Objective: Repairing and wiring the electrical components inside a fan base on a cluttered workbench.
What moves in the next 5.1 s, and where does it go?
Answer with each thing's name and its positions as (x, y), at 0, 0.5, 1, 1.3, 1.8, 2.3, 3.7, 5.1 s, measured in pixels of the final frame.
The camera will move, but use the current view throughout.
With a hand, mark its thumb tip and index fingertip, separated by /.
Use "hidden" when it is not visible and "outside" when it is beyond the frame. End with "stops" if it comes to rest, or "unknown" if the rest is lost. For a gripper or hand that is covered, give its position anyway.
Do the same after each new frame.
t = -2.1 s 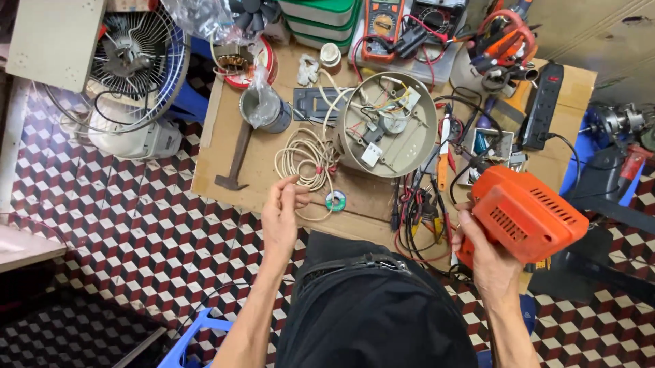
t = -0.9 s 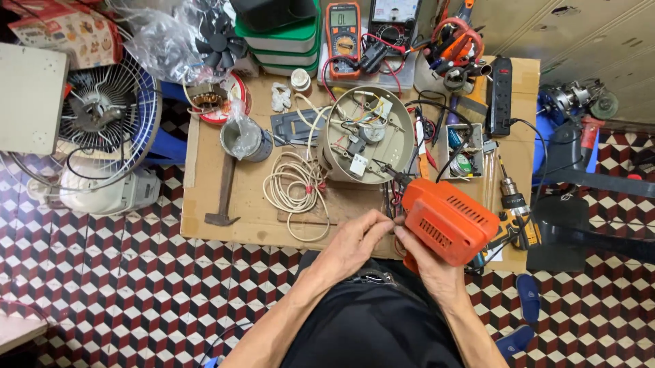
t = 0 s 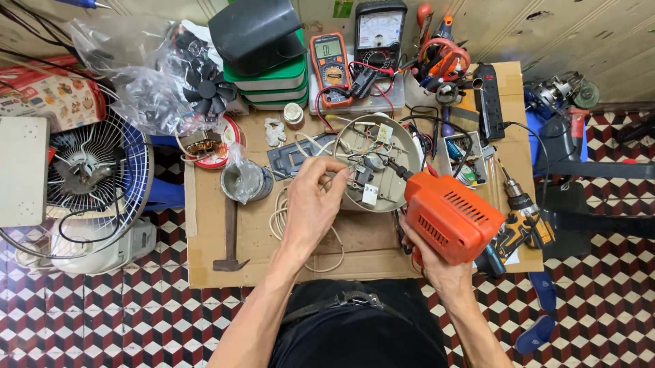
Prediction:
orange soldering gun: (449, 217) (440, 220) (435, 218) stops
right hand: (407, 229)/(408, 230) (400, 228)/(401, 229) (396, 225)/(398, 228) stops

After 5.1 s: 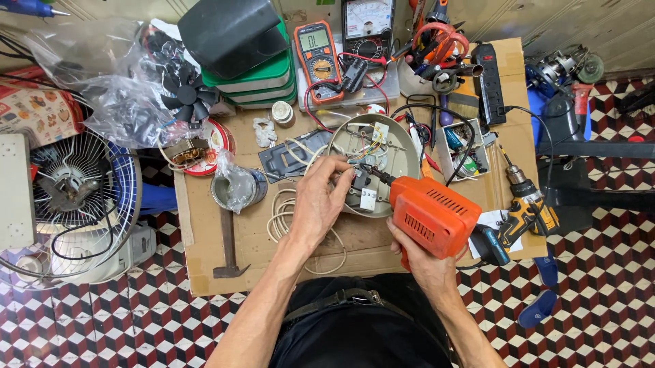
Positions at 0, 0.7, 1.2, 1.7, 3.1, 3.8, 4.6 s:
orange soldering gun: (432, 216) (433, 216) (433, 216) (480, 225) (496, 134) (506, 140) (522, 158)
small green solder spool: hidden hidden hidden hidden (298, 184) (297, 184) (314, 207)
left hand: (351, 174)/(349, 168) (354, 172)/(350, 167) (353, 172)/(350, 167) (340, 176)/(337, 170) (290, 209)/(287, 203) (285, 218)/(284, 215) (291, 215)/(290, 208)
right hand: (393, 226)/(393, 227) (393, 225)/(395, 224) (394, 226)/(396, 224) (431, 224)/(428, 215) (470, 139)/(470, 149) (479, 147)/(479, 159) (490, 159)/(493, 164)

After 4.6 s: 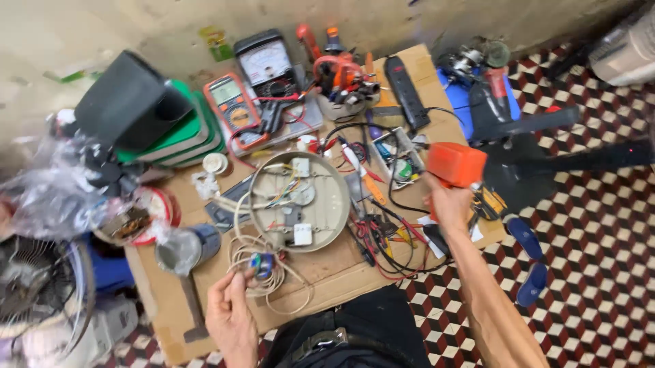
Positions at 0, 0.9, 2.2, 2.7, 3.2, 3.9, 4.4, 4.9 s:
orange soldering gun: (454, 168) (365, 235) stops
left hand: (239, 280)/(238, 273) (262, 219)/(260, 215) (267, 226)/(266, 223) stops
right hand: (426, 175)/(432, 178) (331, 256)/(334, 257) (330, 255)/(332, 250) stops

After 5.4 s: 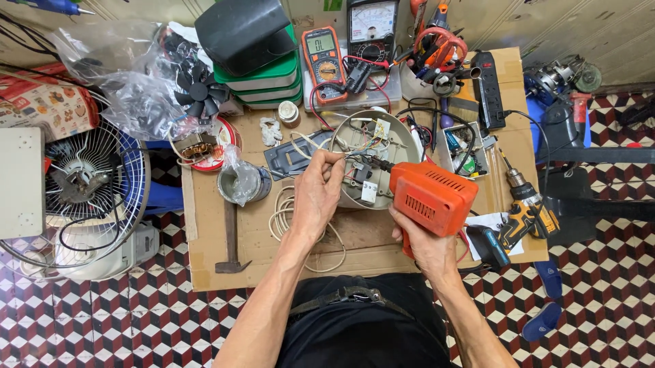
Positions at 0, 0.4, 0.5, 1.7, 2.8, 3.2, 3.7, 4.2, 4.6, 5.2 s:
orange soldering gun: (431, 197) (435, 199) (434, 198) (569, 263) (492, 195) (494, 211) stops
small green solder spool: hidden hidden hidden (308, 232) (369, 219) stops
left hand: (341, 163)/(340, 161) (340, 162)/(340, 160) (340, 162)/(339, 160) (349, 233)/(351, 224) (357, 218)/(351, 215) (347, 165)/(340, 154) (349, 164)/(345, 152) (368, 183)/(361, 174) (379, 167)/(367, 161) (372, 164)/(368, 164)
right hand: (394, 211)/(396, 209) (396, 210)/(397, 210) (396, 210)/(396, 210) (543, 262)/(576, 256) (488, 210)/(502, 196) (501, 200)/(509, 190) (378, 157)/(378, 144) (376, 158)/(372, 148) (378, 160)/(376, 150) (383, 167)/(377, 157)

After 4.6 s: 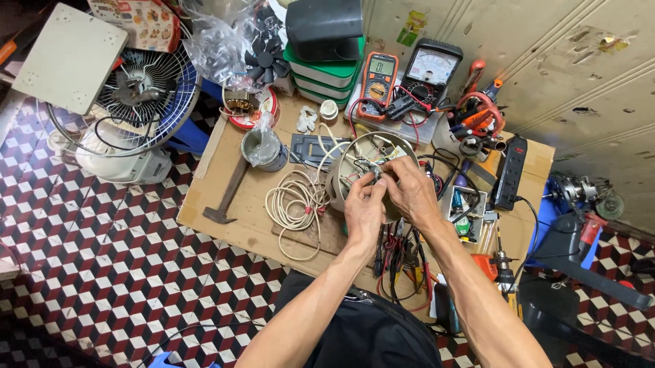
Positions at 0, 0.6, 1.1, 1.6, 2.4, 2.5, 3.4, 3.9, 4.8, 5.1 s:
round beige fan base with wiring: (375, 178) (375, 178) (377, 187) (368, 192) (362, 190) stops
left hand: (383, 183)/(377, 175) (380, 179)/(377, 178) (386, 177)/(383, 179) (365, 184)/(365, 185) (363, 181)/(366, 180) (360, 180)/(364, 180) (361, 180)/(367, 181) (362, 186)/(364, 183) (364, 189)/(368, 189) (366, 189)/(371, 188)
right hand: (386, 176)/(388, 167) (387, 184)/(386, 173) (394, 181)/(395, 176) (378, 191)/(380, 184) (377, 191)/(378, 189) (377, 191)/(378, 189) (376, 196)/(377, 193) stops

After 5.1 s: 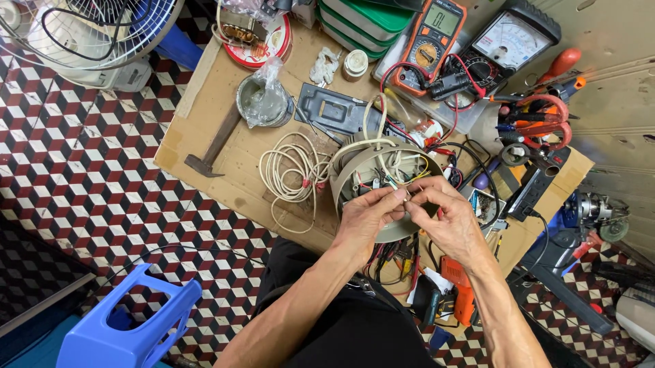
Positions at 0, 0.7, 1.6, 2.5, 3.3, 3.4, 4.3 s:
left hand: (398, 195)/(402, 192) (389, 178)/(392, 183) (386, 176)/(389, 175) (385, 171)/(388, 171) (387, 173)/(391, 172) (386, 184)/(393, 181) (349, 191)/(337, 169)
right hand: (409, 210)/(412, 208) (409, 209)/(412, 205) (412, 205)/(417, 199) (408, 195)/(416, 190) (411, 197)/(417, 189) (414, 196)/(419, 187) (425, 220)/(432, 205)

